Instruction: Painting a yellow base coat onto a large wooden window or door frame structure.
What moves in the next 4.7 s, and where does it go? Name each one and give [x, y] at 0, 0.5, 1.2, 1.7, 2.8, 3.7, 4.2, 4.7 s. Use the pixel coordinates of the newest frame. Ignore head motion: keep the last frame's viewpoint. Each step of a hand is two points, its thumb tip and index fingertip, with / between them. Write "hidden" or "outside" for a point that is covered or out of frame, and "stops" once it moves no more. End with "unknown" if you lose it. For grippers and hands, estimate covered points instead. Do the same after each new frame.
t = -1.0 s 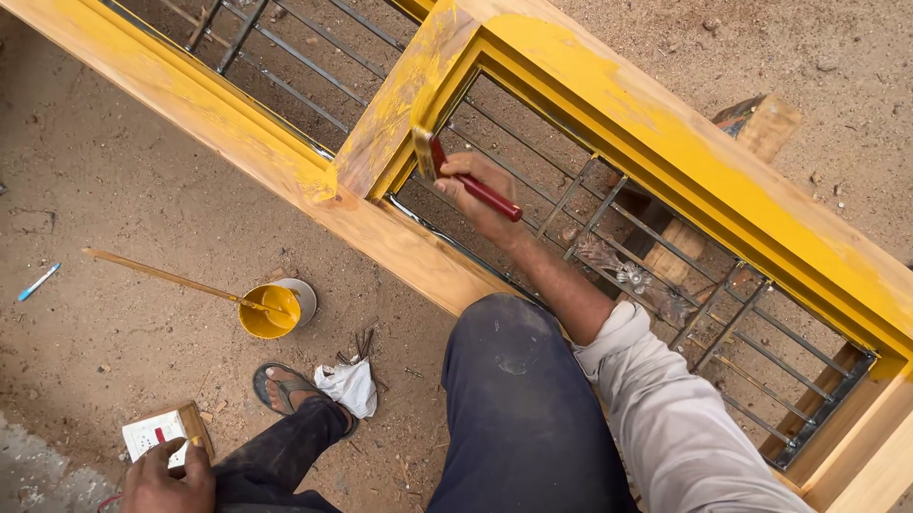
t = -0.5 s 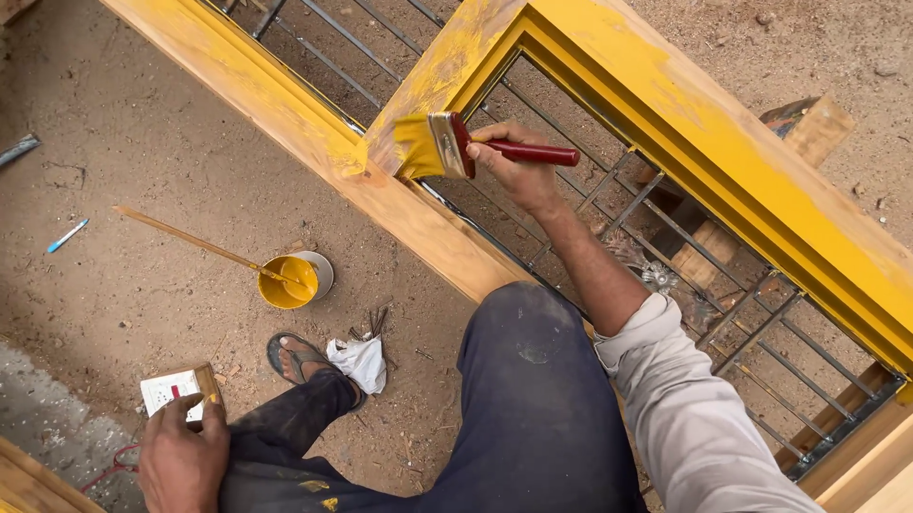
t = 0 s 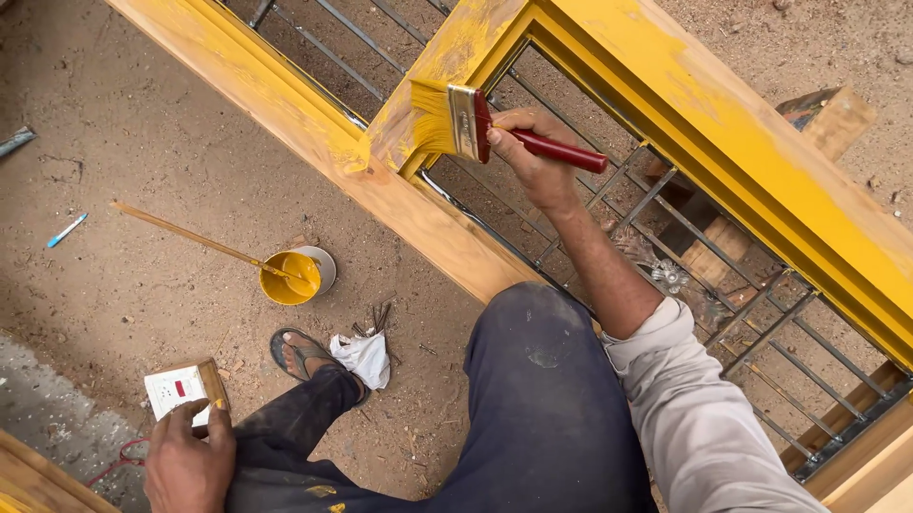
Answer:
red-handled paintbrush: [495, 131] [502, 170] [568, 80] [485, 157] [492, 163] [543, 202] [484, 142] [633, 237]
left hand: [217, 412]/[199, 405] [225, 407]/[207, 399] [220, 406]/[203, 404] [218, 401]/[200, 399] [229, 398]/[213, 396] [238, 394]/[221, 392] [243, 387]/[224, 386] [235, 395]/[213, 393]
right hand: [491, 140]/[494, 136] [492, 165]/[495, 159] [567, 79]/[566, 79] [474, 169]/[477, 165] [478, 168]/[488, 159] [523, 217]/[533, 217] [466, 158]/[483, 161] [618, 242]/[623, 239]

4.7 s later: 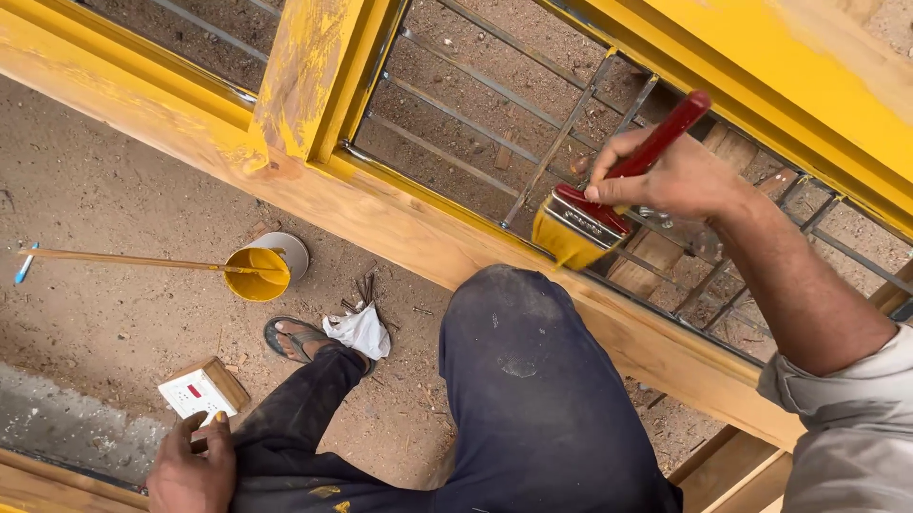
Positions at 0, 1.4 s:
red-handled paintbrush: [611, 188] [449, 99]
right hand: [591, 198]/[599, 191] [438, 86]/[450, 90]

